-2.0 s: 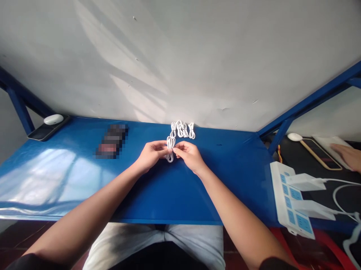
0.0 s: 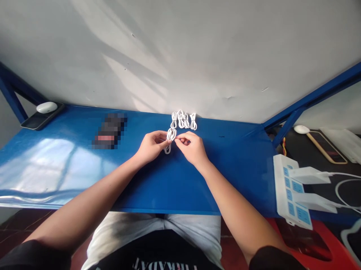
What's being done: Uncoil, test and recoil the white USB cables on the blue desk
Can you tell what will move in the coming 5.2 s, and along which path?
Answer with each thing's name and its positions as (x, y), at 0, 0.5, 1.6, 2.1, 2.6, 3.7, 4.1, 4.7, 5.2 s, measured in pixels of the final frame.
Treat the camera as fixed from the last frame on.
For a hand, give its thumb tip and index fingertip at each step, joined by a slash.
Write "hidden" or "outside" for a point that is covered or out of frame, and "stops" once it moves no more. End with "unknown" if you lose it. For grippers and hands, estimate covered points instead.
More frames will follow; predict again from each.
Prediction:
white USB cable: (170, 140) (167, 138) (169, 140) (171, 146) (183, 166) (180, 178) stops
white USB cable: (193, 121) (193, 121) (193, 121) (193, 121) (193, 121) (189, 126) (170, 132) (173, 139) (170, 137)
left hand: (174, 142)/(172, 137) (171, 137)/(167, 134) (171, 141)/(173, 134) (173, 149)/(176, 143) (182, 167)/(184, 168) (181, 136)/(181, 135) (172, 136)/(175, 135) (175, 140)/(177, 136) (174, 138)/(172, 136)
right hand: (176, 140)/(175, 141) (173, 141)/(172, 144) (185, 141)/(186, 142) (209, 126)/(209, 126) (211, 131)/(211, 124) (188, 130)/(191, 132) (172, 142)/(175, 138) (175, 139)/(177, 140) (174, 140)/(174, 140)

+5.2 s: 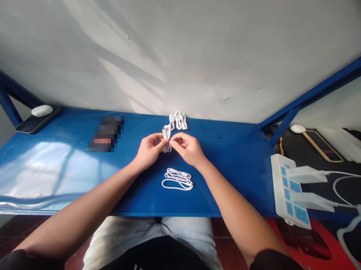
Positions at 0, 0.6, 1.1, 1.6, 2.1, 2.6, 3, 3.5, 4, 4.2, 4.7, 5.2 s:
white USB cable: (167, 139) (169, 144) (173, 141) (171, 139) (164, 137) (161, 134) (158, 132) (180, 150) (180, 161) (180, 166) (178, 172) (178, 172)
left hand: (171, 140)/(169, 138) (172, 143)/(174, 144) (172, 147)/(175, 140) (172, 144)/(171, 141) (167, 137)/(165, 138) (164, 134)/(163, 135) (160, 132)/(161, 133) (175, 154)/(181, 149) (181, 168)/(187, 160) (181, 171)/(187, 164) (182, 196)/(176, 174) (176, 188)/(177, 184)
right hand: (171, 141)/(171, 142) (176, 142)/(173, 145) (174, 144)/(172, 144) (172, 142)/(173, 142) (171, 144)/(169, 147) (171, 145)/(169, 149) (173, 148)/(172, 150) (203, 131)/(202, 130) (207, 133)/(205, 134) (208, 133)/(207, 133) (207, 129)/(205, 130) (188, 132)/(186, 127)

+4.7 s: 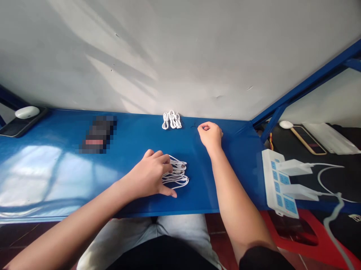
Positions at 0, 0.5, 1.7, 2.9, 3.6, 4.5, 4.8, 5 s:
white USB cable: (176, 181) (177, 184) (174, 188) stops
white USB cable: (178, 121) (178, 121) (183, 120) (161, 134) (159, 138) (161, 141) (163, 144) (162, 144)
left hand: (177, 195)/(171, 174) (171, 187)/(173, 183) (174, 161)/(173, 158) (164, 142)/(164, 136) (162, 139)/(160, 140) (163, 143)/(165, 142) (165, 147)/(166, 143) (165, 146)/(165, 144)
right hand: (202, 128)/(200, 129) (183, 131)/(180, 126) (189, 127)/(188, 128) (166, 139)/(166, 138) (164, 141)/(163, 142) (169, 140)/(170, 142) stops

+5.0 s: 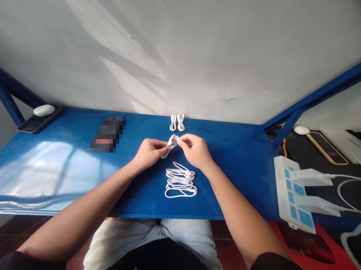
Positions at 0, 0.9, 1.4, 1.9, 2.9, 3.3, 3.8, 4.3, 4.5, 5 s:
white USB cable: (170, 146) (171, 146) (177, 150) (183, 158) (181, 159) (182, 166) stops
white USB cable: (173, 122) (173, 122) (173, 122) (173, 122) (173, 122) (173, 122) (174, 121) (174, 132) (175, 137) (173, 140)
left hand: (173, 148)/(172, 146) (175, 149)/(171, 146) (175, 152)/(177, 149) (182, 160)/(185, 156) (179, 175)/(176, 173) (179, 171)/(175, 169) (178, 127)/(170, 122) (173, 140)/(170, 133) (177, 147)/(172, 136) (177, 145)/(173, 141)
right hand: (180, 141)/(178, 144) (185, 135)/(183, 140) (200, 125)/(199, 126) (206, 136)/(206, 136) (183, 160)/(179, 158) (181, 162)/(178, 164) (188, 139)/(185, 142) (183, 139)/(181, 138) (178, 139)/(177, 141) (176, 146)/(175, 144)

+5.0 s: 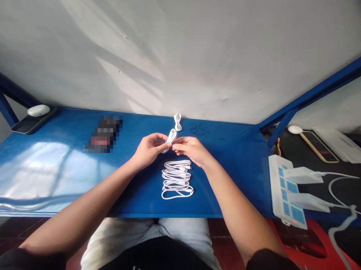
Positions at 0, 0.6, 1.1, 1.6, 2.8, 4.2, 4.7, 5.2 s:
white USB cable: (170, 140) (165, 142) (164, 140) (165, 142) (171, 144) (178, 156) (173, 158) (173, 158)
white USB cable: (178, 121) (178, 121) (178, 121) (178, 121) (178, 121) (182, 128) (183, 129) (167, 132)
left hand: (173, 145)/(170, 141) (168, 141)/(169, 137) (169, 140)/(170, 133) (171, 143)/(168, 138) (172, 148)/(173, 142) (177, 155)/(178, 151) (175, 147)/(174, 146) (169, 139)/(169, 131)
right hand: (172, 146)/(172, 144) (174, 143)/(169, 145) (173, 141)/(173, 141) (173, 143)/(172, 144) (206, 124)/(206, 125) (178, 136)/(180, 135) (185, 134)/(184, 133) (174, 139)/(177, 139)

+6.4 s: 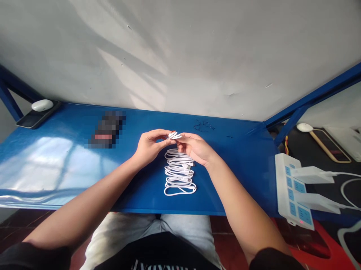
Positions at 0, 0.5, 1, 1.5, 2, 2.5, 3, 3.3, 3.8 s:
white USB cable: (175, 136) (172, 138) (175, 136) (171, 138) (169, 136) (169, 135) (170, 139) (169, 139) (175, 135)
left hand: (176, 143)/(174, 136) (172, 137)/(174, 138) (176, 142)/(174, 136) (172, 137)/(174, 139) (169, 136)/(172, 136) (173, 136)/(172, 133) (172, 140)/(178, 135) (170, 140)/(176, 135) (174, 138)/(175, 137)
right hand: (176, 138)/(175, 140) (178, 139)/(175, 143) (174, 137)/(174, 139) (180, 136)/(175, 142) (181, 136)/(171, 139) (175, 135)/(175, 136) (177, 135)/(179, 138) (186, 131)/(187, 135) (216, 122)/(215, 124)

